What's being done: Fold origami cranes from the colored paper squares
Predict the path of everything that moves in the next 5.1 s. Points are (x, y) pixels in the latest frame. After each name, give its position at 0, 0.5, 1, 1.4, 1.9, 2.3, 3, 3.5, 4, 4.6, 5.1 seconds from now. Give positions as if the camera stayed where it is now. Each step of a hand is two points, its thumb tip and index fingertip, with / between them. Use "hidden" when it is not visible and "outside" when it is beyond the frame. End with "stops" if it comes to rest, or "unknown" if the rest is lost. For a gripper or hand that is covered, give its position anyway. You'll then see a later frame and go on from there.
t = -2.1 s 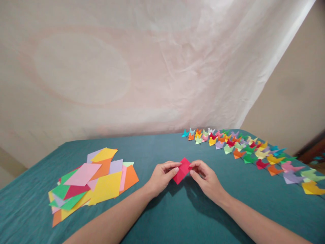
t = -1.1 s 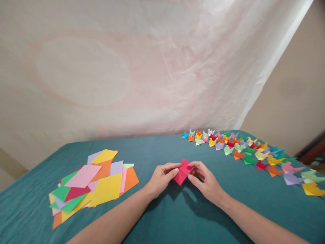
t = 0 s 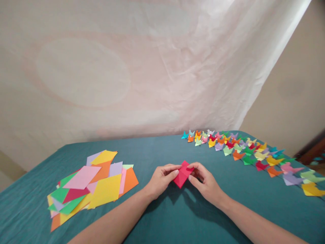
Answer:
left hand: (180, 172)/(183, 168) (181, 174)/(183, 169) (182, 175)/(182, 167) (182, 178)/(182, 171) (183, 178)/(182, 176) (182, 175)/(181, 176) (182, 174)/(182, 173) (182, 174)/(182, 169) (182, 174)/(182, 175) (183, 176)/(184, 177) (184, 177)/(184, 177)
right hand: (190, 176)/(189, 171) (190, 174)/(188, 172) (190, 174)/(187, 173) (190, 174)/(187, 176) (190, 176)/(188, 179) (190, 176)/(187, 175) stops

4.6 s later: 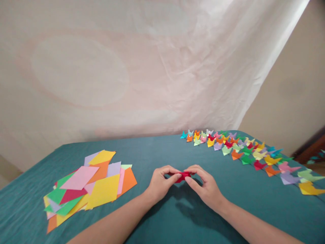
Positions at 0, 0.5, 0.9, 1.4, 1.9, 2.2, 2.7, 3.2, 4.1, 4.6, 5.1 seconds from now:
right hand: (189, 178)/(186, 176) (190, 177)/(186, 176) (189, 177)/(186, 176) (188, 176)/(185, 176) (186, 178)/(185, 181) (187, 177)/(185, 182) (188, 177)/(187, 183) (186, 179)/(185, 181) (186, 176)/(186, 182) stops

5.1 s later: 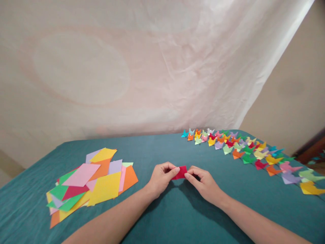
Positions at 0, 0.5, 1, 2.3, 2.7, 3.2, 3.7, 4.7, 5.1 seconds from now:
red folded origami paper: (181, 173) (179, 172) (179, 171) (185, 172) (184, 173) (183, 172) (183, 172) (186, 175) (187, 179)
left hand: (180, 169)/(178, 174) (178, 166)/(177, 172) (178, 165)/(177, 170) (185, 179)/(189, 168) (185, 180)/(190, 170) (186, 179)/(186, 173) (184, 177)/(185, 176) (184, 178)/(185, 182) (183, 175)/(180, 170)
right hand: (186, 174)/(187, 182) (187, 174)/(187, 182) (188, 174)/(187, 184) (189, 172)/(186, 172) (189, 172)/(186, 174) (188, 173)/(183, 173) (188, 176)/(183, 176) (189, 172)/(185, 174) (188, 173)/(186, 177)

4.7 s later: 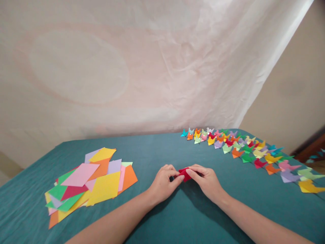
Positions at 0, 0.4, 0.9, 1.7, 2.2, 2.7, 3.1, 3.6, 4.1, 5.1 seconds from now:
red folded origami paper: (185, 174) (187, 178) (186, 181) (183, 175) stops
left hand: (184, 177)/(184, 181) (182, 174)/(179, 169) (182, 178)/(182, 172) (178, 176)/(184, 175) (175, 179)/(184, 176) (175, 180)/(183, 176) (176, 179)/(183, 176) (175, 178)/(183, 175) (178, 179)/(184, 175) (179, 183)/(185, 179)
right hand: (188, 171)/(184, 173) (188, 172)/(185, 176) (186, 171)/(184, 176) (180, 166)/(182, 169) (181, 166)/(182, 167) (185, 175)/(181, 175) (188, 175)/(178, 172) (187, 175)/(179, 170) stops

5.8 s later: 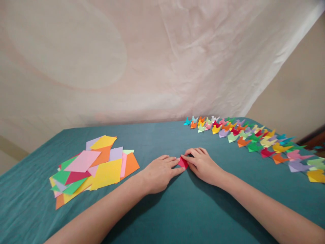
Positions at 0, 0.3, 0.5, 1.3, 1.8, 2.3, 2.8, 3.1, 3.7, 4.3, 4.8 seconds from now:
left hand: (172, 176)/(186, 170) (179, 173)/(185, 166) (181, 177)/(186, 166) (178, 173)/(182, 166) (179, 173)/(183, 168) (181, 176)/(187, 168) (181, 174)/(185, 167) (180, 173)/(184, 168) (179, 172)/(182, 166) (179, 172)/(183, 167) (178, 169)/(184, 165)
right hand: (189, 162)/(180, 158) (190, 163)/(181, 158) (191, 163)/(181, 159) (198, 164)/(189, 165) (201, 161)/(188, 162) (203, 163)/(188, 155) (200, 165)/(186, 161) (196, 162)/(182, 157) (195, 165)/(184, 162) (205, 173)/(184, 169) (193, 161)/(181, 158)

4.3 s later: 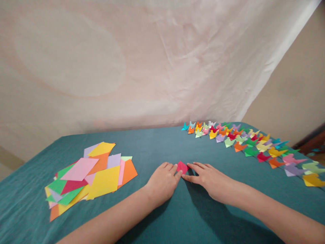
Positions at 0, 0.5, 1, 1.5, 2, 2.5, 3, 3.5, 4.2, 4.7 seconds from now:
left hand: (177, 179)/(182, 173) (176, 176)/(182, 171) (176, 176)/(182, 170) (174, 174)/(177, 170) (171, 173)/(180, 166) (182, 180)/(184, 168) (180, 178)/(186, 170) (176, 177)/(186, 170) (175, 177)/(186, 170) (176, 173)/(184, 169)
right hand: (203, 179)/(183, 175) (191, 167)/(180, 165) (195, 169)/(181, 165) (199, 172)/(187, 172) (191, 171)/(183, 166) (188, 173)/(183, 171) (189, 173)/(182, 171) (189, 172)/(184, 172) stops

